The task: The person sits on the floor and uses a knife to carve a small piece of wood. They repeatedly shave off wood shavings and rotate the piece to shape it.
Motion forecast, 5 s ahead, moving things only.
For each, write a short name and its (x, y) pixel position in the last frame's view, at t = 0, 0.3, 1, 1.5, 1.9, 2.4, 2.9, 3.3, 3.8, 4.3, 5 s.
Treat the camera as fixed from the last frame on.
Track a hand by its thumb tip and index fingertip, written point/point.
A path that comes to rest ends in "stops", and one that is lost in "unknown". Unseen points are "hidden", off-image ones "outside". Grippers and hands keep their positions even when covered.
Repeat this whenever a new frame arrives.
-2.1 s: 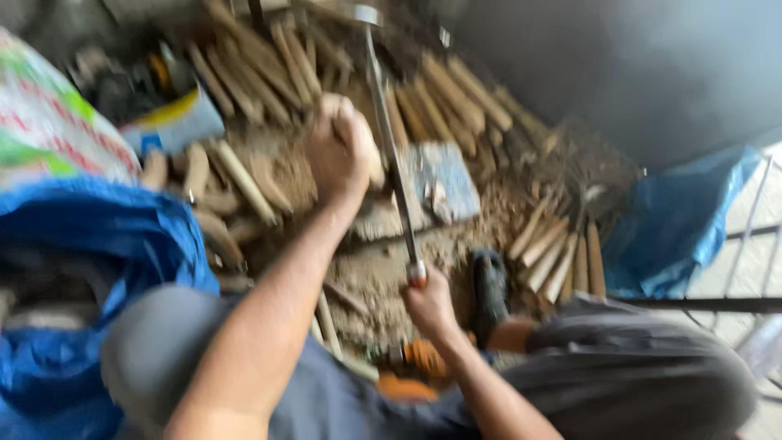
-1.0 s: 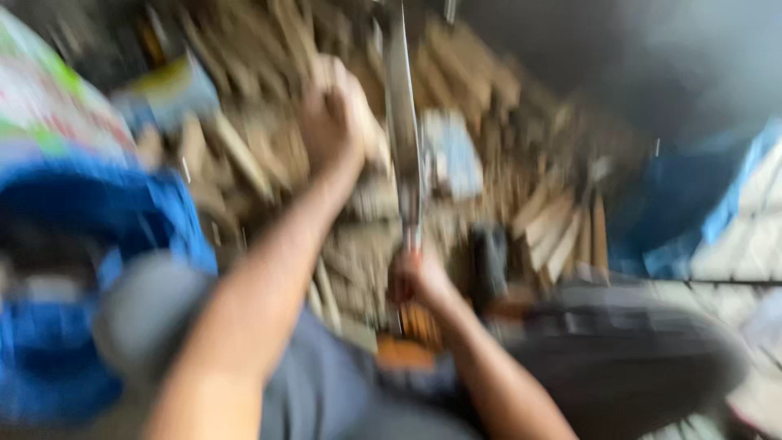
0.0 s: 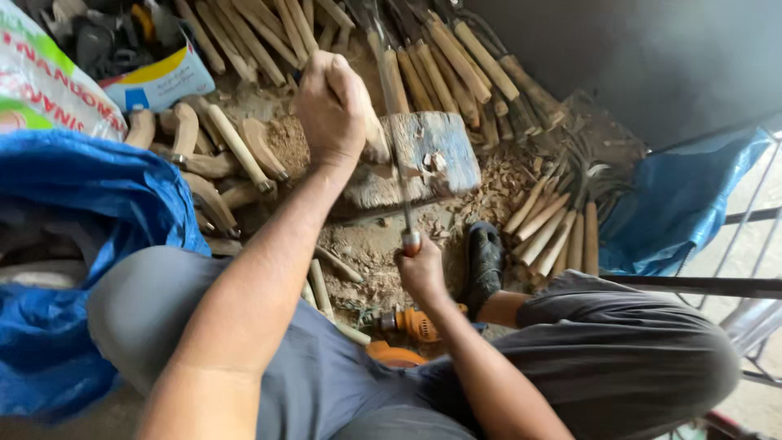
large knife with orange-brown handle: (396, 153) (423, 135) (511, 113) (511, 113) (422, 127) (420, 148) (416, 160) (416, 162) (417, 161) (392, 150) (432, 111)
pale carved wooden handle blank: (365, 116) (367, 139) (368, 110) (366, 106) (364, 127) (347, 118) (365, 119) (353, 120) (378, 127) (376, 181) (376, 120)
left hand: (338, 70)/(343, 92) (337, 55)/(343, 72) (332, 42)/(341, 63) (334, 53)/(342, 73) (333, 46)/(338, 74) (336, 77)/(312, 72) (304, 74)/(308, 70) (321, 90)/(343, 81) (341, 51)/(354, 60) (385, 119)/(366, 118) (378, 115)/(364, 70)
right hand: (410, 250)/(411, 249) (422, 247)/(430, 248) (430, 225)/(431, 229) (434, 225)/(443, 233) (416, 238)/(424, 236) (409, 244)/(420, 240) (412, 252)/(422, 243) (415, 254)/(423, 247) (409, 252)/(419, 251) (396, 252)/(405, 236) (419, 238)/(431, 243)

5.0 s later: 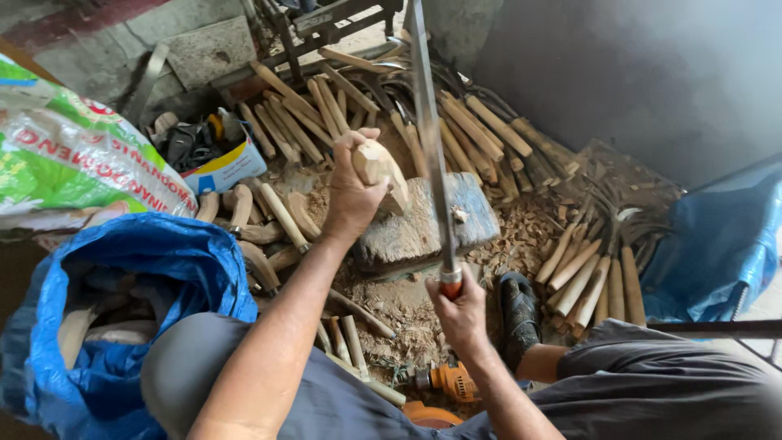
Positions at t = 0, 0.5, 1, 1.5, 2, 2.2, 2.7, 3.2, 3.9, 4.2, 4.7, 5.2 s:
large knife with orange-brown handle: (434, 159) (450, 145) (496, 147) (501, 144) (434, 160) (405, 165) (408, 173) (413, 180) (418, 155) (406, 171) (575, 135) (474, 138)
left hand: (383, 167)/(366, 131) (391, 192)/(372, 145) (392, 187)/(367, 142) (394, 191)/(368, 148) (392, 189)/(363, 148) (388, 195)/(367, 149) (389, 185)/(359, 140) (399, 206)/(380, 159) (390, 193)/(372, 143) (400, 204)/(373, 149) (394, 199)/(369, 158) (386, 205)/(364, 164)
right hand: (430, 277)/(442, 282) (435, 269)/(447, 272) (445, 264)/(453, 271) (440, 264)/(447, 276) (427, 277)/(429, 273) (421, 283)/(426, 275) (432, 305)/(432, 294) (422, 299)/(425, 290) (430, 271)/(433, 252) (422, 276)/(425, 265) (447, 256)/(451, 262) (455, 266)/(460, 266)

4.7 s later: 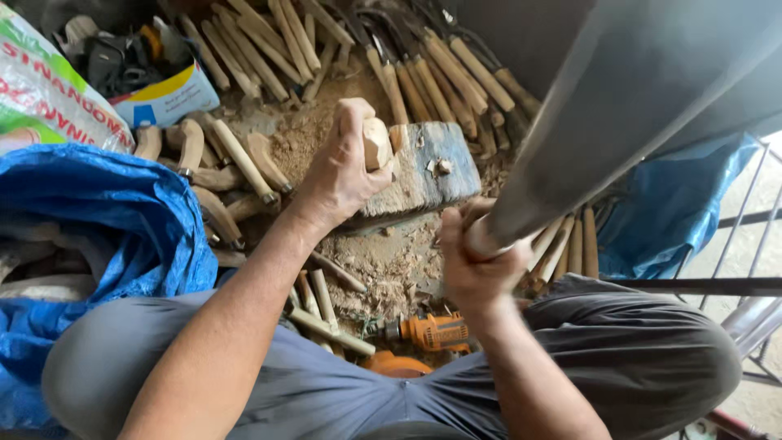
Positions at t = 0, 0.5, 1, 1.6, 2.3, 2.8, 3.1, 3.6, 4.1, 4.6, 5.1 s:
large knife with orange-brown handle: (593, 116) (482, 106) (414, 131) (412, 151) (406, 157) (396, 138) (499, 116) (411, 151) (413, 153) (517, 119) (499, 112)
pale carved wooden handle blank: (376, 144) (370, 135) (371, 159) (375, 152) (370, 151) (367, 149) (375, 135) (376, 148) (382, 145) (377, 167) (381, 168)
left hand: (390, 163)/(371, 115) (379, 169)/(360, 122) (387, 157)/(365, 99) (384, 156)/(366, 101) (386, 154)/(361, 94) (395, 162)/(377, 108) (390, 166)/(365, 117) (392, 154)/(372, 108) (387, 184)/(368, 121) (387, 190)/(374, 150) (396, 197)/(387, 145)
right hand: (443, 229)/(447, 236) (447, 239)/(452, 239) (422, 250)/(429, 247) (408, 259)/(415, 255) (401, 260)/(407, 255) (396, 249)/(401, 246) (431, 241)/(442, 248) (402, 260)/(413, 254) (387, 259)/(399, 263) (438, 232)/(467, 240) (433, 221)/(447, 227)

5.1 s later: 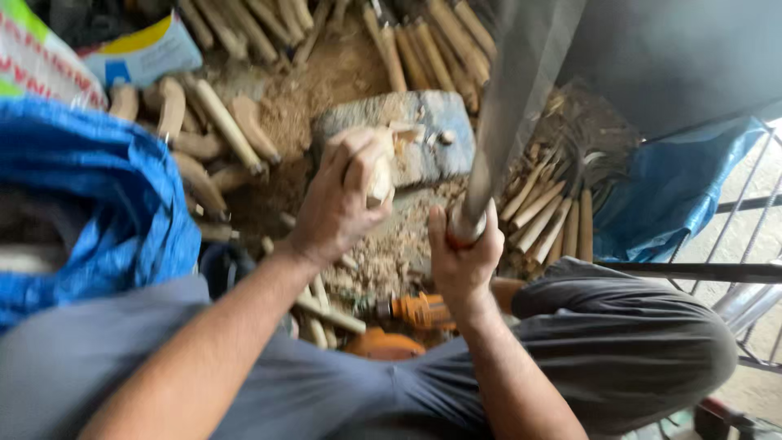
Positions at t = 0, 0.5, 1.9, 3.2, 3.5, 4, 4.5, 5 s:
large knife with orange-brown handle: (507, 110) (429, 114) (549, 108) (422, 115) (469, 104) (431, 143) (430, 157) (408, 177)
pale carved wooden handle blank: (380, 169) (386, 184) (393, 159) (389, 144) (390, 161) (366, 150) (357, 148) (364, 168)
left hand: (395, 198)/(388, 147) (390, 207)/(384, 156) (405, 199)/(393, 137) (398, 180)/(389, 139) (392, 192)/(389, 132) (369, 141)/(330, 96) (287, 110)/(311, 107) (318, 99)/(351, 88)
right hand: (434, 224)/(448, 230) (422, 234)/(432, 230) (439, 210)/(438, 226) (413, 233)/(417, 226) (439, 219)/(449, 215) (424, 223)/(438, 212) (417, 243)/(435, 213) (430, 241)/(440, 218)

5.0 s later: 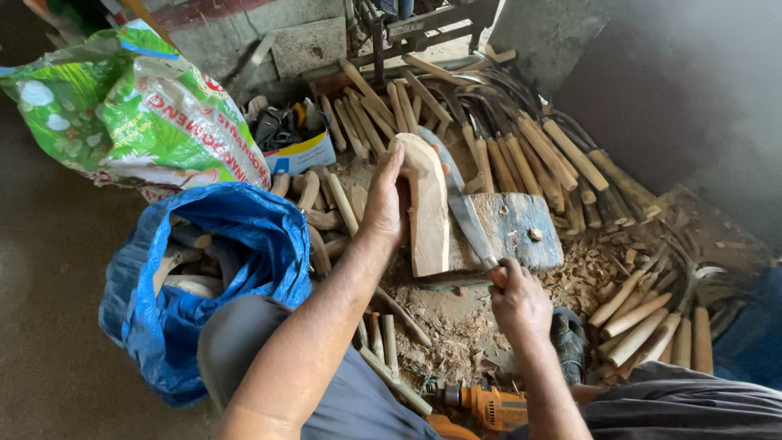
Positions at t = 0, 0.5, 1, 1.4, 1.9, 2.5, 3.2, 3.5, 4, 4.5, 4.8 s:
large knife with orange-brown handle: (464, 214) (436, 187) stops
pale carved wooden handle blank: (426, 202) (428, 204) (464, 208) (467, 197) (461, 195) (456, 202) (463, 192) (463, 192) (464, 202) (442, 245) (435, 237)
left hand: (394, 147)/(423, 144) (393, 151)/(431, 155) (449, 187)/(479, 188) (444, 189)/(461, 185) (441, 181)/(456, 166) (433, 189)/(435, 175) (442, 196)/(448, 178) (449, 198)/(450, 168) (444, 209)/(451, 184) (421, 261)/(443, 240) (417, 189)/(423, 178)
right hand: (490, 285)/(502, 265) (422, 293)/(449, 244) (445, 282)/(479, 246) (456, 277)/(481, 240) (460, 277)/(478, 242) (464, 274)/(482, 237) (491, 262)/(501, 234) (493, 263)/(500, 235) (454, 280)/(468, 255) (509, 249)/(515, 213) (458, 259)/(443, 232)

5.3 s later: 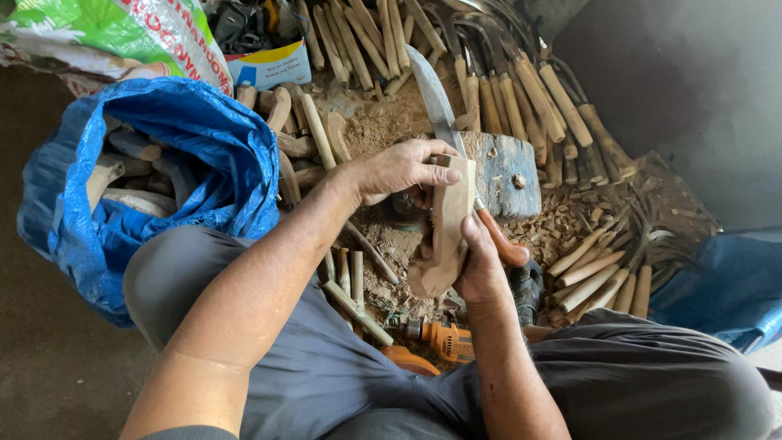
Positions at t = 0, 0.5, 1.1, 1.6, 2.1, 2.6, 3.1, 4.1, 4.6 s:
large knife with orange-brown handle: (450, 137) (450, 137) (450, 137) (450, 137) (450, 137) (450, 137) (450, 137) (493, 138) (504, 137)
pale carved wooden handle blank: (448, 227) (457, 231) (453, 220) (464, 234) (460, 219) (441, 194) (465, 207) (438, 158) (435, 156)
left hand: (454, 179)/(461, 170) (456, 205)/(476, 175) (461, 202)/(472, 169) (457, 211)/(481, 181) (458, 192)/(468, 168) (453, 170)/(445, 148) (454, 273)/(467, 202) (436, 172)/(440, 126) (434, 171)/(432, 126)
right hand: (470, 221)/(440, 208) (486, 220)/(447, 217) (481, 221)/(458, 206) (479, 223)/(442, 229) (479, 222)/(451, 215) (444, 244)/(442, 214) (481, 228)/(454, 215) (462, 247)/(469, 245) (471, 245)/(475, 242)

